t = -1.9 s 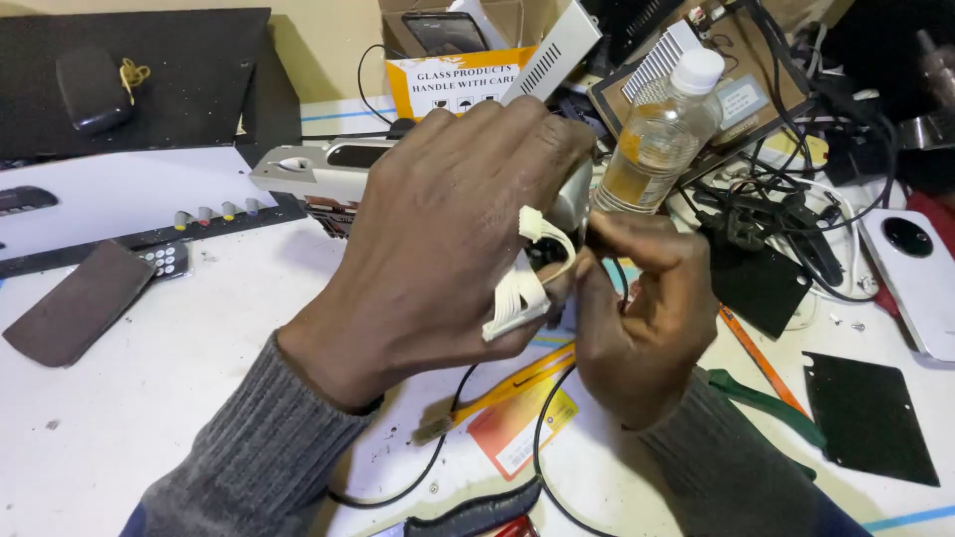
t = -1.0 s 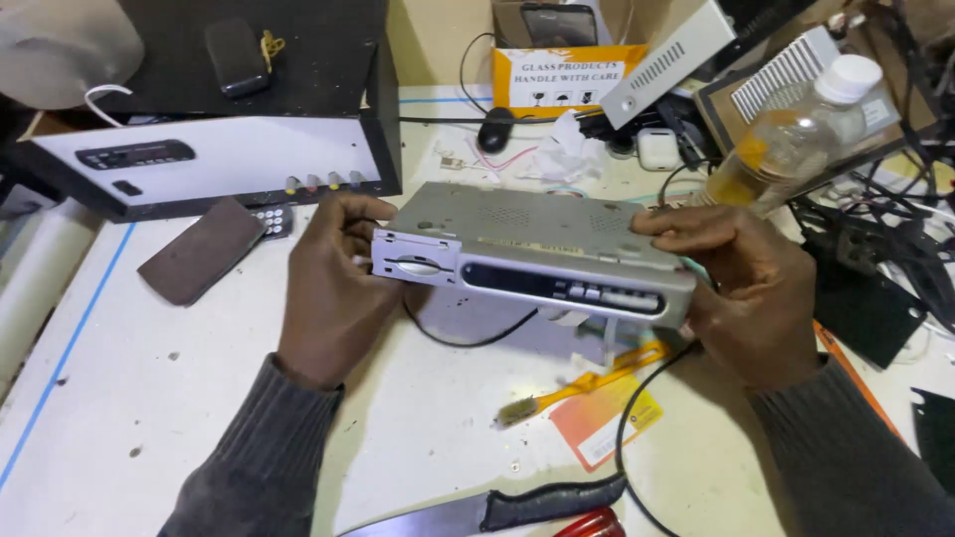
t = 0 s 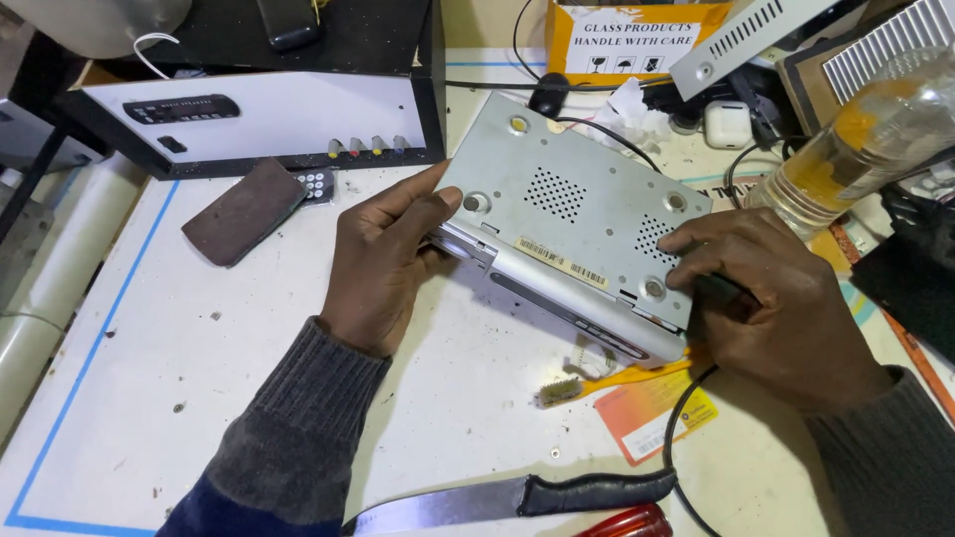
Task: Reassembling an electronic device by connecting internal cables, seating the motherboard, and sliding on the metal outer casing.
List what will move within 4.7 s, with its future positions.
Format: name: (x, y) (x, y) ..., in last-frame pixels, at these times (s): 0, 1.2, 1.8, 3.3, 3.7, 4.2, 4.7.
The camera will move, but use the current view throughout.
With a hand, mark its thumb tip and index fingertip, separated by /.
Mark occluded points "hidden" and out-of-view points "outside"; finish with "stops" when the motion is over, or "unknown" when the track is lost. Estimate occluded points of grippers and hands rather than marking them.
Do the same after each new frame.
silver set-top box with front panel: (575, 231) (612, 209) (639, 223) (640, 223) (627, 224) (619, 236) (619, 236)
left hand: (454, 195)/(457, 163) (498, 238)/(466, 195) (539, 254)/(519, 251) (540, 264)/(524, 273) (538, 258)/(508, 280) (515, 212)/(496, 271) (514, 212)/(502, 263)
right hand: (698, 296)/(679, 284) (677, 270)/(677, 205) (708, 230)/(706, 193) (614, 330)/(648, 278) (612, 335)/(638, 282) (608, 325)/(627, 292) (607, 332)/(625, 286)

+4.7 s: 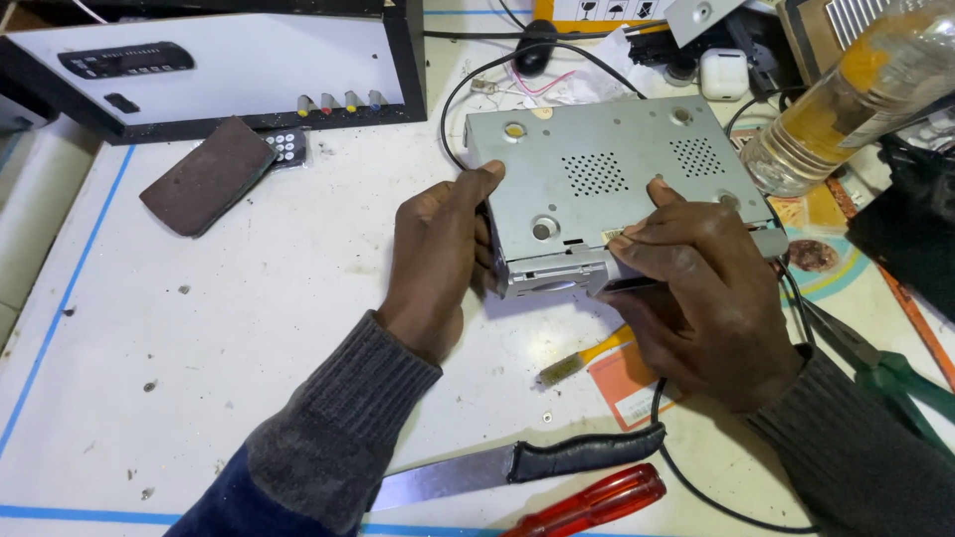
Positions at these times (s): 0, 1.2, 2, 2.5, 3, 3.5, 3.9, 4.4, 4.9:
silver set-top box with front panel: (612, 188) (622, 172) (622, 172) (642, 155) (659, 136) (691, 134) (695, 123) (701, 122) (704, 130)
left hand: (498, 166)/(487, 221) (535, 193)/(523, 167) (529, 203)/(550, 167) (519, 190)/(542, 156) (480, 154)/(454, 68) (510, 165)/(490, 100) (523, 162)/(502, 104) (529, 157)/(504, 108) (499, 176)/(470, 128)
right hand: (599, 292)/(618, 242) (638, 270)/(652, 218) (666, 233)/(658, 214) (758, 186)/(801, 96) (807, 165)/(873, 67) (854, 133)/(931, 16) (845, 102)/outside (887, 110)/(918, 6) (879, 129)/outside

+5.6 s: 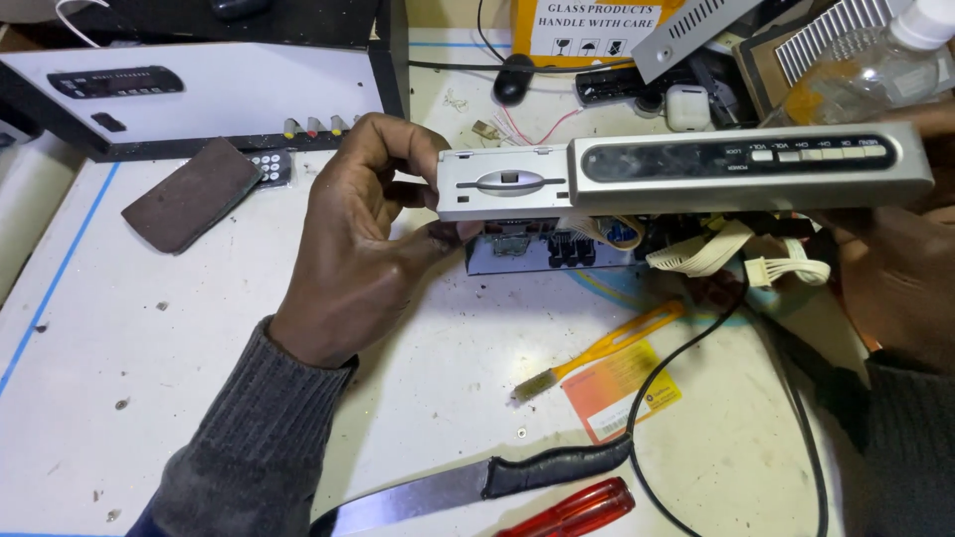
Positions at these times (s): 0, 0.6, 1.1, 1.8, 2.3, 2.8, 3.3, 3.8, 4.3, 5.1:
silver set-top box with front panel: (664, 191) (661, 188) (660, 192) (656, 180) (662, 180) (656, 188) (659, 214) (640, 237) (566, 207) (584, 214)
left hand: (483, 218)/(436, 178) (459, 201)/(438, 158) (459, 207)/(456, 145) (456, 180)/(445, 124) (514, 210)/(483, 154) (467, 230)/(501, 149) (523, 272)/(513, 208) (575, 305)/(551, 318) (596, 300)/(578, 320) (594, 333)/(540, 203)
right hand: (814, 191)/(880, 138) (788, 193)/(848, 121) (812, 243)/(855, 160) (800, 235)/(817, 117) (731, 232)/(784, 202) (827, 206)/(867, 131) (779, 177)/(821, 125) (738, 241)/(755, 148) (664, 240)/(642, 248) (618, 271)/(627, 235)

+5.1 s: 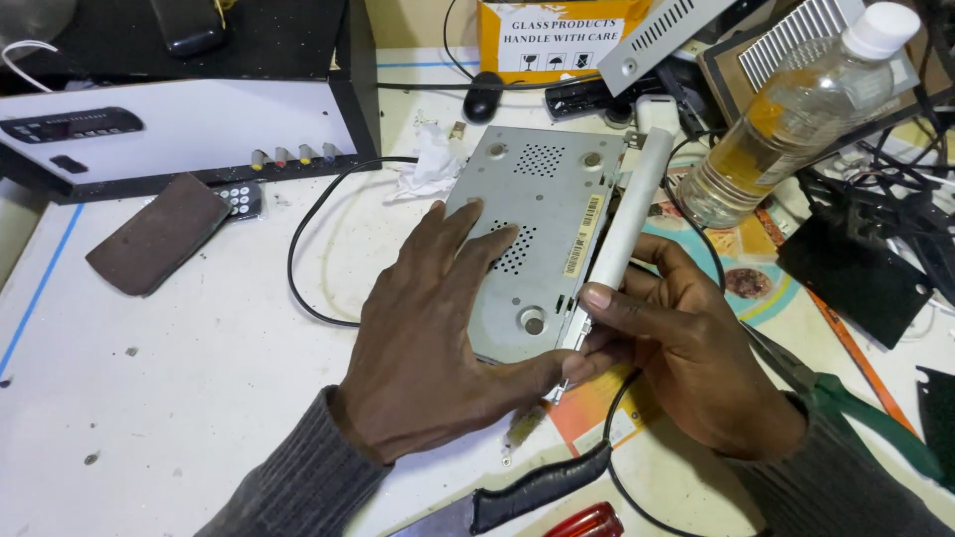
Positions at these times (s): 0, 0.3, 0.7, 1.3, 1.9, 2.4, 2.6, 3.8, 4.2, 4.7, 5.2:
silver set-top box with front panel: (552, 239) (547, 238) (544, 227) (538, 228) (553, 239) (553, 242) (550, 241) (556, 243) (547, 249) (531, 268) (542, 248)
left hand: (568, 363)/(507, 230) (552, 339)/(502, 233) (533, 329)/(507, 226) (530, 318)/(505, 223) (558, 348)/(527, 246) (553, 341)/(523, 247) (553, 338)/(515, 245) (560, 351)/(529, 252) (515, 289)/(478, 223) (461, 248)/(483, 255) (467, 263)/(469, 221)
right hand: (590, 296)/(599, 255) (596, 296)/(602, 260) (592, 299)/(595, 245) (600, 294)/(605, 259) (603, 291)/(620, 259) (598, 295)/(608, 258) (598, 294)/(605, 260) (601, 295)/(610, 255) (597, 295)/(606, 260) (621, 305)/(609, 240) (637, 278)/(630, 225)

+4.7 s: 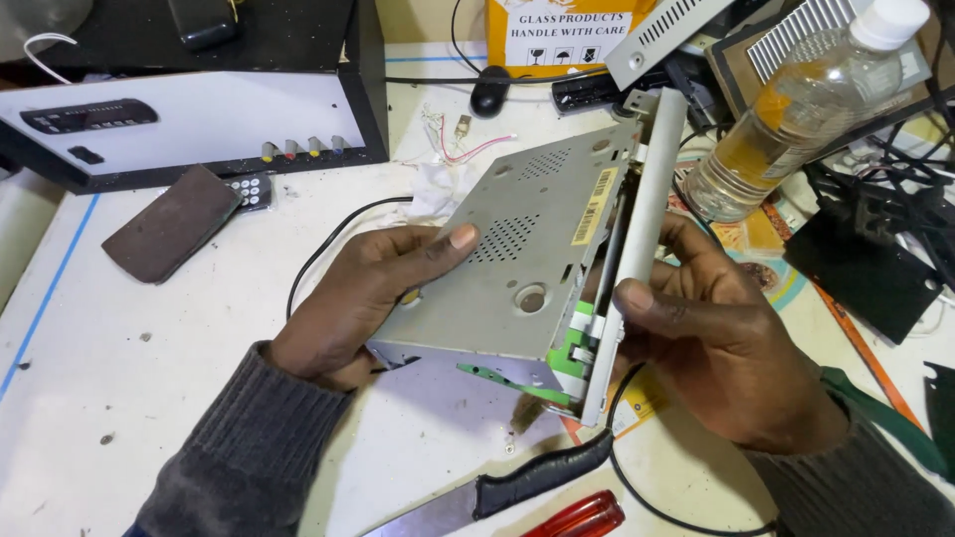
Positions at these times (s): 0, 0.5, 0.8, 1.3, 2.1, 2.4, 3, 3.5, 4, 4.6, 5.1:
silver set-top box with front panel: (537, 257) (548, 238) (538, 223) (535, 225) (535, 217) (536, 213) (533, 215) (525, 218) (525, 220) (529, 221) (532, 224)
left hand: (469, 236)/(490, 244) (475, 252)/(477, 213) (468, 257)/(471, 212) (469, 263)/(469, 204) (461, 259)/(457, 195) (463, 262)/(452, 192) (462, 264)/(450, 193) (459, 257)/(454, 204) (456, 258)/(451, 205) (458, 262)/(457, 202) (462, 267)/(449, 184)
right hand: (626, 292)/(615, 231) (642, 267)/(636, 216) (638, 259)/(639, 220) (626, 269)/(626, 218) (629, 274)/(634, 202) (625, 273)/(635, 197) (627, 275)/(626, 197) (622, 267)/(616, 202) (625, 271)/(619, 211) (614, 280)/(618, 205) (623, 266)/(661, 140)

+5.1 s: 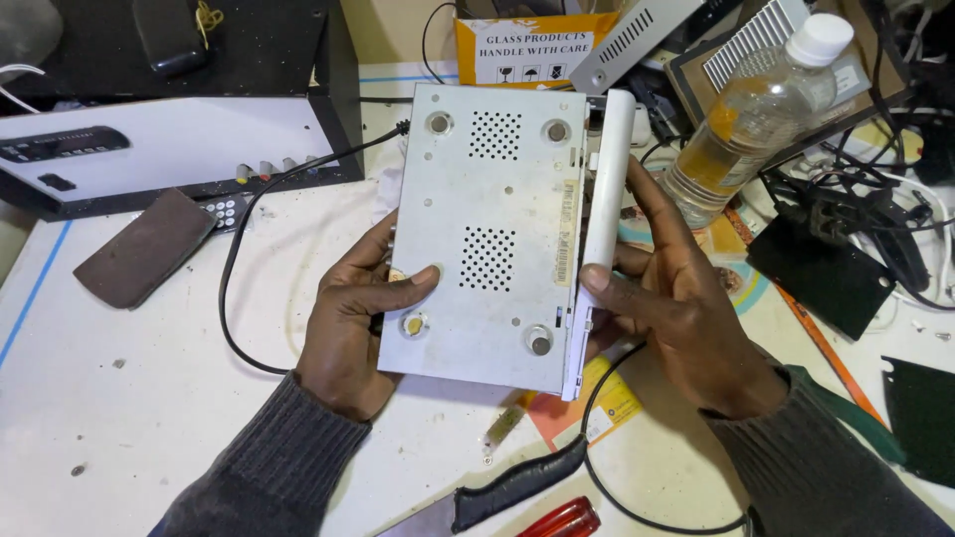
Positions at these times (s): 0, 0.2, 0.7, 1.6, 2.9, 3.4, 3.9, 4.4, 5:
silver set-top box with front panel: (504, 239) (525, 255) (546, 293) (562, 288) (564, 307) (562, 295) (572, 292) (579, 289) (592, 317)
left hand: (438, 283)/(424, 201) (453, 295)/(434, 188) (469, 321)/(464, 207) (482, 329)/(472, 207) (488, 329)/(482, 223) (493, 323)/(480, 221) (504, 339)/(475, 217) (507, 343)/(479, 217) (524, 355)/(508, 230)
right hand: (592, 277)/(625, 154) (616, 245)/(666, 146) (687, 208)/(703, 209) (740, 189)/(733, 175) (726, 202)/(703, 162) (679, 232)/(715, 173) (728, 224)/(729, 165) (753, 195)/(710, 155) (771, 156)/(702, 190)

